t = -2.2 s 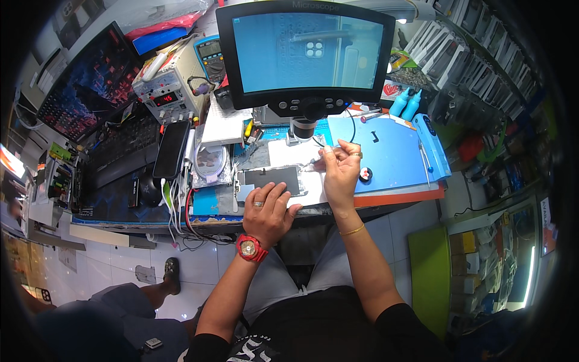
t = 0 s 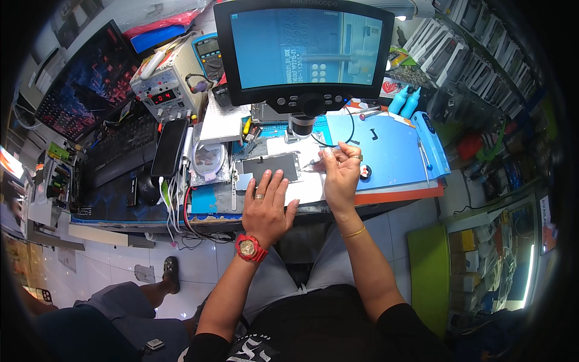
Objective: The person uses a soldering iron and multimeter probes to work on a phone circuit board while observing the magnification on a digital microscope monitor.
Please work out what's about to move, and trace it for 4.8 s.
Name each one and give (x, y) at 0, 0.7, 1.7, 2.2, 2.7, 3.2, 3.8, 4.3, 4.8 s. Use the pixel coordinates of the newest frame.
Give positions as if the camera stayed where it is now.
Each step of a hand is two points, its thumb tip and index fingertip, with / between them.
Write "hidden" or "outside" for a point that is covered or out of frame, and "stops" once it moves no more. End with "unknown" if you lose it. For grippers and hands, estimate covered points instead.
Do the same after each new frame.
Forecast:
small clear syringe: (324, 158) (324, 159) (323, 160) (323, 159) (376, 160) (408, 149) (412, 156) stops
right hand: (326, 152)/(336, 145) (326, 151)/(336, 145) (327, 151)/(337, 145) (329, 150)/(340, 144) (383, 161)/(390, 159) (403, 153)/(408, 154) (296, 105)/(292, 106) (292, 91)/(302, 79) (307, 69)/(311, 62)

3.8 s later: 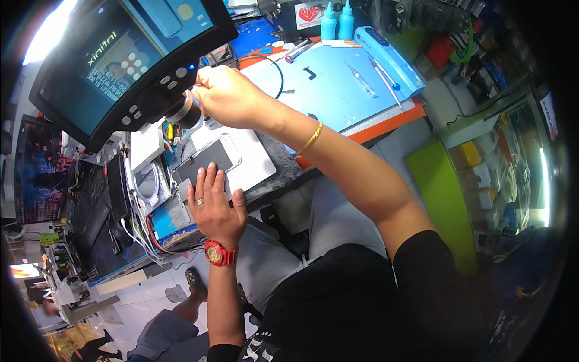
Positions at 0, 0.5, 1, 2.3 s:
right hand: (195, 89)/(197, 90) (198, 72)/(206, 53) (208, 40)/(210, 31) (364, 100)/(358, 91)

